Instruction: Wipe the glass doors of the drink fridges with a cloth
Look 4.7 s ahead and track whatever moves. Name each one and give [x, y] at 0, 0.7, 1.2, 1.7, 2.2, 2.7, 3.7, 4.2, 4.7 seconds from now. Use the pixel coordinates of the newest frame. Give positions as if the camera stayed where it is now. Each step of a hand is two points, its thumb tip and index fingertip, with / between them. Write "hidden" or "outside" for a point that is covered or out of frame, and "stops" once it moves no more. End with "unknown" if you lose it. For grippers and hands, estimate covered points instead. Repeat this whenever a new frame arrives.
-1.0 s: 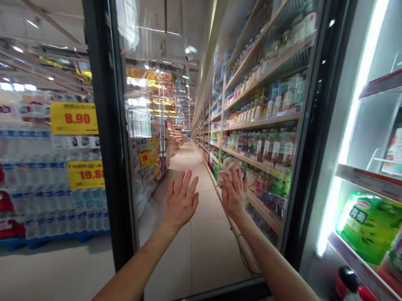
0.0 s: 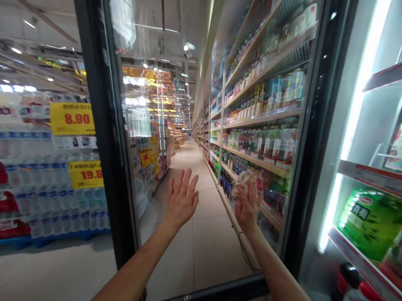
crumpled off-white cloth: [245, 182] [251, 180] [231, 176] [205, 176] [167, 195] [156, 204] [204, 185] [225, 192] [236, 201]
left hand: [196, 192]/[198, 176] [197, 192]/[199, 176] [196, 192]/[198, 176] [180, 200]/[185, 184] [148, 224]/[151, 207] [135, 233]/[128, 215] [163, 238]/[166, 221] [187, 230]/[192, 214] [214, 221]/[219, 207]
right hand: [240, 199]/[239, 186] [241, 194]/[245, 181] [228, 194]/[226, 180] [210, 189]/[202, 178] [172, 208]/[159, 201] [160, 223]/[148, 216] [200, 207]/[196, 195] [220, 211]/[218, 199] [234, 215]/[232, 202]

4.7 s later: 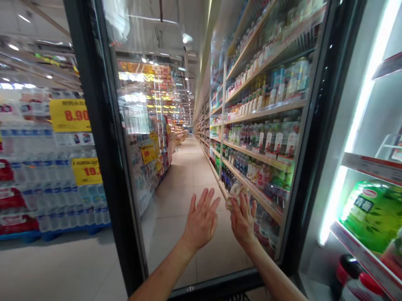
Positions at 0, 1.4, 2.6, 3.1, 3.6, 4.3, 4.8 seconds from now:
crumpled off-white cloth: [236, 195] [262, 182] [255, 132] [244, 119] [221, 97] [159, 85] [121, 115]
left hand: [214, 215]/[219, 200] [233, 200]/[239, 188] [212, 153]/[213, 135] [209, 151]/[211, 135] [182, 127]/[178, 104] [113, 102]/[94, 66] [94, 111]/[76, 77]
right hand: [235, 208]/[232, 196] [259, 197]/[257, 185] [251, 148]/[249, 133] [243, 136]/[239, 120] [223, 116]/[215, 100] [165, 109]/[150, 89] [132, 134]/[111, 121]

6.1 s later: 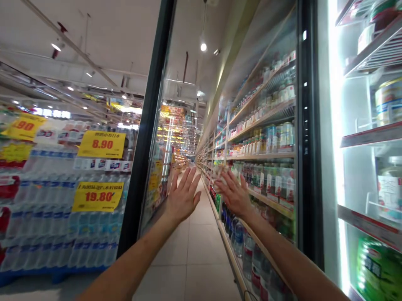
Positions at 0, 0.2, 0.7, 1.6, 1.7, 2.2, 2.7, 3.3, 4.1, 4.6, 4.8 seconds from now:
crumpled off-white cloth: [222, 176] [252, 168] [252, 169] [276, 197] [253, 196] [254, 197] [259, 201] [234, 211] [234, 210] [232, 214] [261, 201]
left hand: [201, 191]/[201, 174] [200, 191]/[201, 174] [210, 201]/[212, 184] [216, 206]/[220, 189] [216, 206]/[220, 189] [214, 221]/[217, 203] [211, 228]/[215, 210] stops
right hand: [226, 189]/[219, 179] [244, 178]/[244, 165] [245, 183]/[244, 170] [270, 203]/[270, 189] [253, 211]/[249, 197] [246, 210]/[244, 195] [249, 215]/[252, 199] [233, 226]/[229, 212] [235, 226]/[231, 211] [233, 228]/[228, 215] [252, 216]/[256, 202]

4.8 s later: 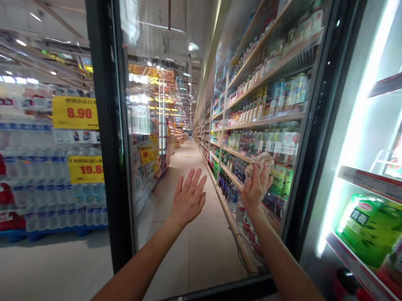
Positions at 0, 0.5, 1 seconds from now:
crumpled off-white cloth: [260, 165] [249, 170] [213, 170]
left hand: [203, 193]/[207, 176] [202, 193]/[207, 178] [231, 194]/[230, 175]
right hand: [248, 180]/[254, 166] [242, 183]/[246, 169] [235, 195]/[246, 177]

